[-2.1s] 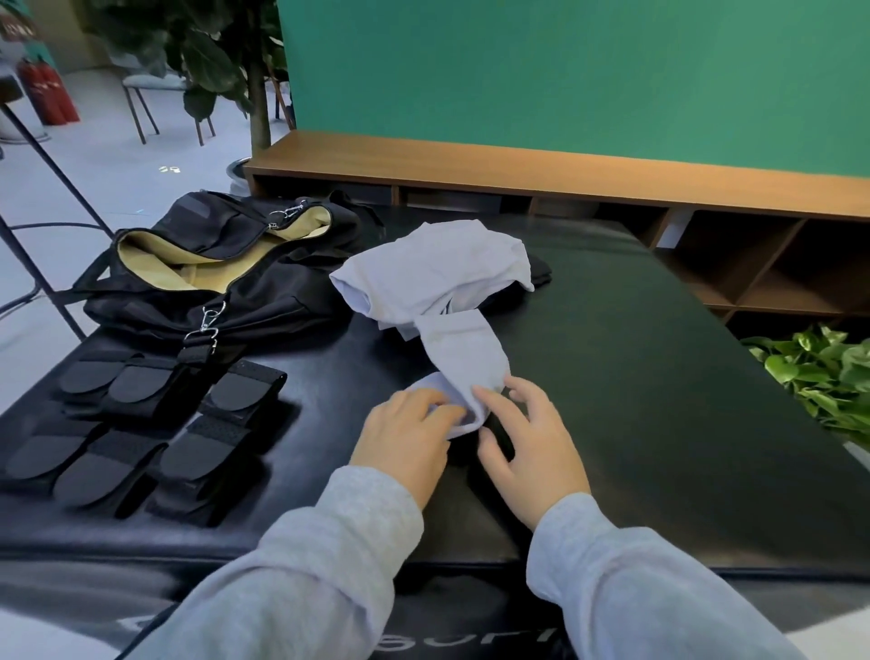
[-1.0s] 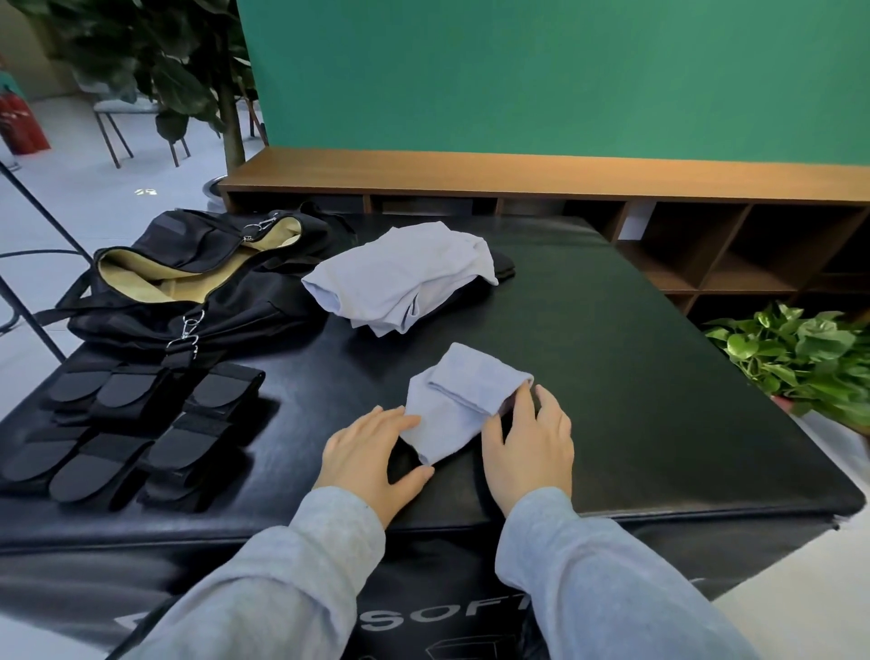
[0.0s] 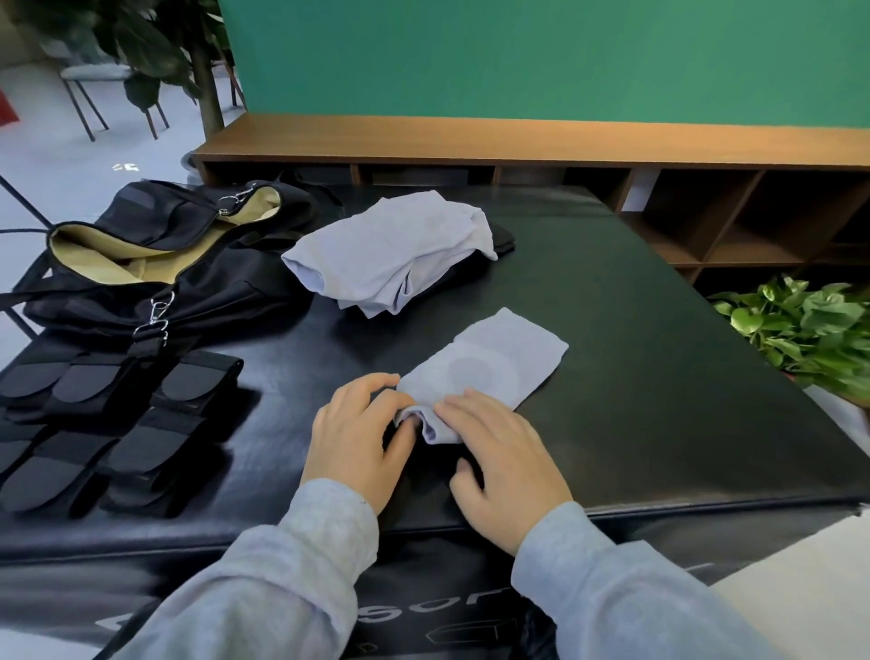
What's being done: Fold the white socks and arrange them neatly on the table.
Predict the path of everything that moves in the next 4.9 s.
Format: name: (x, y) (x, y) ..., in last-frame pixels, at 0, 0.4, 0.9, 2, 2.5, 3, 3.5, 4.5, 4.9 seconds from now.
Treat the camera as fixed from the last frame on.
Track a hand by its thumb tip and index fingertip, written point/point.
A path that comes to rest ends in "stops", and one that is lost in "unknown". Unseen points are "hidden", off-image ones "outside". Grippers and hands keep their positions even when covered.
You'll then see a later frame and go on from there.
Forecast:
white sock: (483, 370) (466, 376) (454, 367) (456, 365) (470, 365) (481, 380) (472, 386) (450, 401) (446, 410)
left hand: (410, 419)/(414, 419) (427, 458)/(418, 444) (417, 432)/(420, 408) (383, 409)/(411, 389) (436, 417)/(431, 405) (431, 425)/(440, 415) (422, 421)/(429, 414) (441, 425)/(425, 374) (467, 508)/(458, 448)
right hand: (464, 458)/(437, 406) (493, 423)/(467, 398) (462, 433)/(465, 437) (500, 388)/(501, 373) (475, 401)/(473, 405) (493, 403)/(484, 395) (492, 403)/(490, 419) (513, 438)/(490, 424) (517, 459)/(487, 433)

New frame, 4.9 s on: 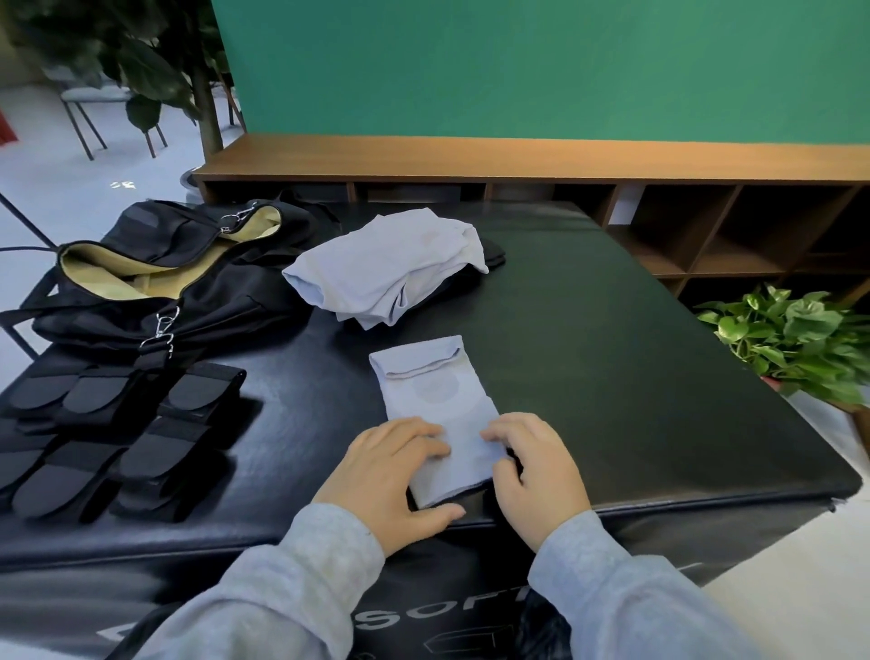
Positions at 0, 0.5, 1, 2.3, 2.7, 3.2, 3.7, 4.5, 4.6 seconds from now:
white sock: (440, 415) (436, 397) (432, 392) (445, 412) (445, 401) (434, 405) (546, 351) (595, 334) (594, 330)
left hand: (461, 508)/(452, 451) (449, 472)/(435, 428) (396, 413)/(386, 397) (412, 423)/(395, 390) (397, 386)/(371, 363) (393, 389)/(398, 375) (403, 384)/(397, 371) (411, 386)/(400, 379) (411, 387)/(402, 379)
right hand: (508, 461)/(480, 437) (483, 430)/(475, 429) (481, 396)/(482, 404) (478, 410)/(483, 413) (480, 382)/(498, 413) (456, 426)/(435, 419) (577, 390)/(564, 374) (544, 352)/(563, 326) (552, 346)/(566, 328)

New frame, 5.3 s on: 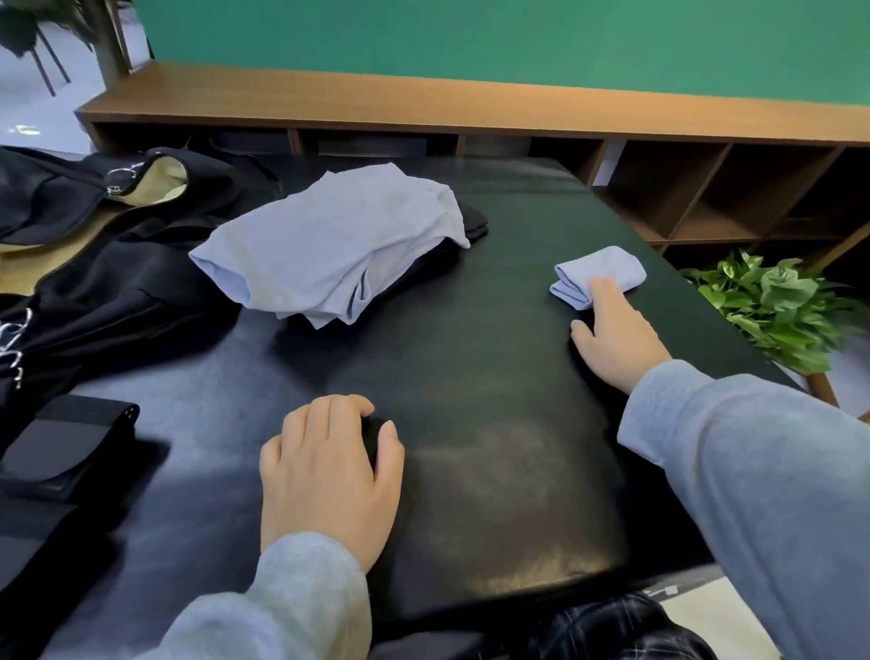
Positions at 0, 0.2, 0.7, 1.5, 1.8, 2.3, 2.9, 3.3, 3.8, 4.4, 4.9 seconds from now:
white sock: (310, 237) (310, 237) (310, 237) (318, 216) (329, 209) (397, 289) (480, 413) (484, 425) (464, 406) (464, 397) (490, 406)
left hand: (384, 419)/(373, 403) (383, 420)/(372, 404) (379, 431)/(369, 418) (274, 308)/(242, 258) (294, 300)/(260, 246) (369, 509)/(396, 425) (406, 572)/(433, 478) (409, 552)/(433, 496) (387, 503)/(391, 455) (392, 429)/(393, 428) (425, 466)/(424, 454)
right hand: (580, 322)/(591, 308) (516, 358)/(530, 298) (449, 407)/(443, 376) (445, 412)/(433, 385) (448, 407)/(438, 378) (467, 416)/(482, 340) (518, 511)/(500, 481) (513, 556)/(483, 490) (490, 496)/(503, 515) (503, 459)/(535, 486) (478, 509)/(477, 490)

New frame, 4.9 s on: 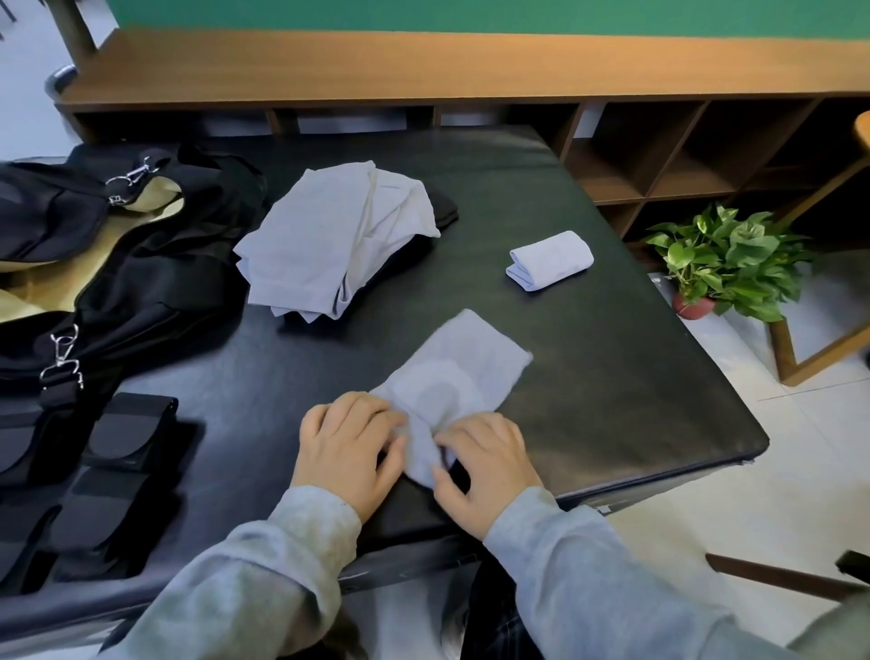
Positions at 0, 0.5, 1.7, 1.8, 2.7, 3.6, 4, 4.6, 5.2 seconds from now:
white sock: (447, 388) (446, 380) (399, 420) (396, 428) (378, 421) (374, 408) (378, 413) (384, 430) (386, 461)
left hand: (397, 435)/(399, 424) (404, 443)/(407, 424) (428, 527)/(418, 457) (428, 551)/(420, 468) (375, 504)/(366, 448) (335, 456)/(355, 445) (342, 474)/(350, 446) (339, 474)/(349, 463) (350, 455)/(344, 444)
right hand: (437, 463)/(439, 449) (446, 453)/(452, 417) (461, 467)/(447, 430) (465, 480)/(447, 443) (432, 438)/(432, 438) (428, 414)/(442, 411) (408, 482)/(406, 437) (430, 486)/(420, 458) (440, 462)/(439, 458)

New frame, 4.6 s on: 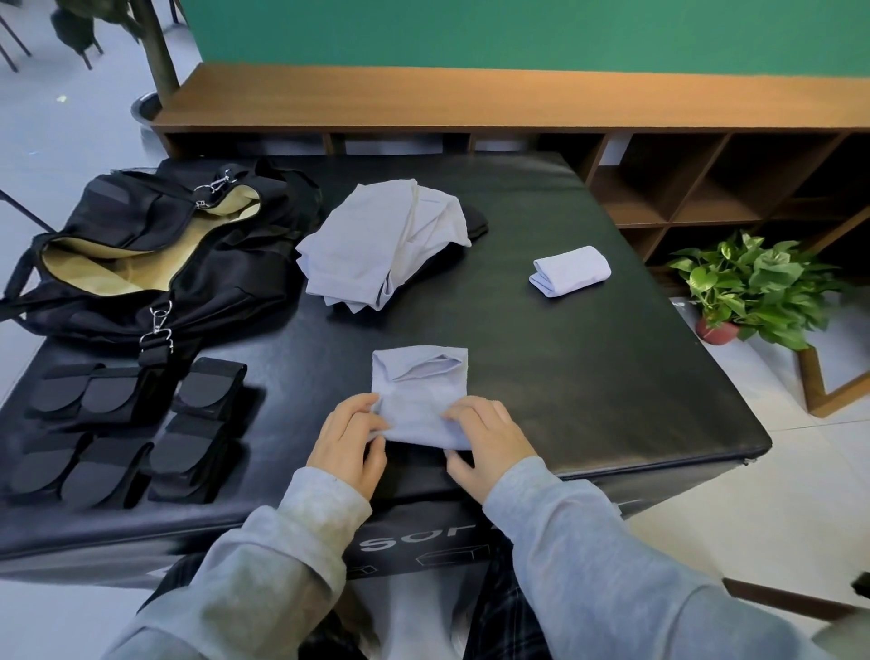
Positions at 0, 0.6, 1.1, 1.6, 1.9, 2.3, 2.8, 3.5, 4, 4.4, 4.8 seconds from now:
white sock: (420, 396) (424, 413) (417, 409) (412, 409) (411, 410) (470, 392) (595, 336) (591, 301) stops
left hand: (378, 434)/(386, 427) (392, 411)/(385, 406) (396, 417)/(380, 378) (370, 401)/(360, 376) (365, 416)/(364, 413) (415, 413)/(426, 397) (414, 426)/(430, 411) (411, 425)/(429, 414) (401, 407)/(412, 383) (366, 352)/(364, 312) (369, 337)/(366, 298)
right hand: (454, 455)/(446, 431) (465, 430)/(464, 426) (455, 393)/(455, 388) (453, 384)/(456, 365) (458, 387)/(453, 349) (461, 429)/(450, 412) (568, 350)/(585, 335) (562, 321)/(590, 289) (500, 370)/(502, 328) (467, 387)/(464, 364) (468, 382)/(462, 364)

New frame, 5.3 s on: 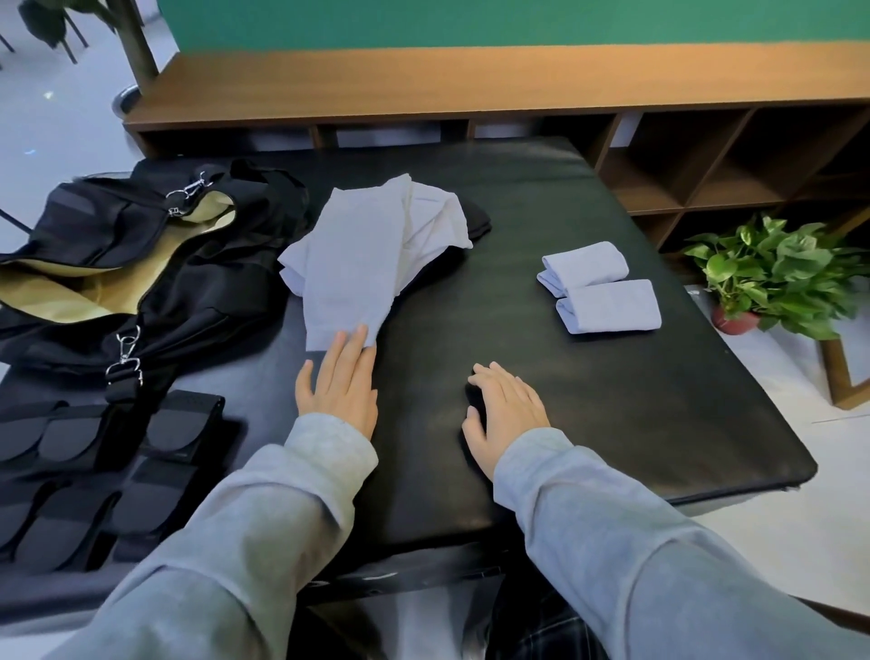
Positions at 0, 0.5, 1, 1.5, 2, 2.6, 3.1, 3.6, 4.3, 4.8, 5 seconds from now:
white sock: (351, 274) (380, 356) (390, 377) (390, 378) (387, 378) (388, 377) (404, 390) (411, 390) (452, 404) (442, 411) (438, 401)
left hand: (361, 411)/(365, 349) (393, 466)/(421, 441) (393, 473)/(385, 426) (400, 484)/(391, 438) (392, 477)/(393, 450) (394, 460)/(398, 421) (383, 449)/(371, 430) (395, 445)/(382, 441) (416, 453)/(398, 438) (402, 460)/(403, 449) (408, 457)/(387, 426)
right hand: (473, 404)/(468, 372) (447, 442)/(438, 393) (447, 454)/(430, 446) (448, 453)/(433, 436) (449, 452)/(433, 436) (426, 450)/(414, 434) (440, 436)/(454, 453) (455, 425)/(456, 423) (431, 426)/(438, 457) (469, 421)/(471, 398) (467, 424)/(461, 415)

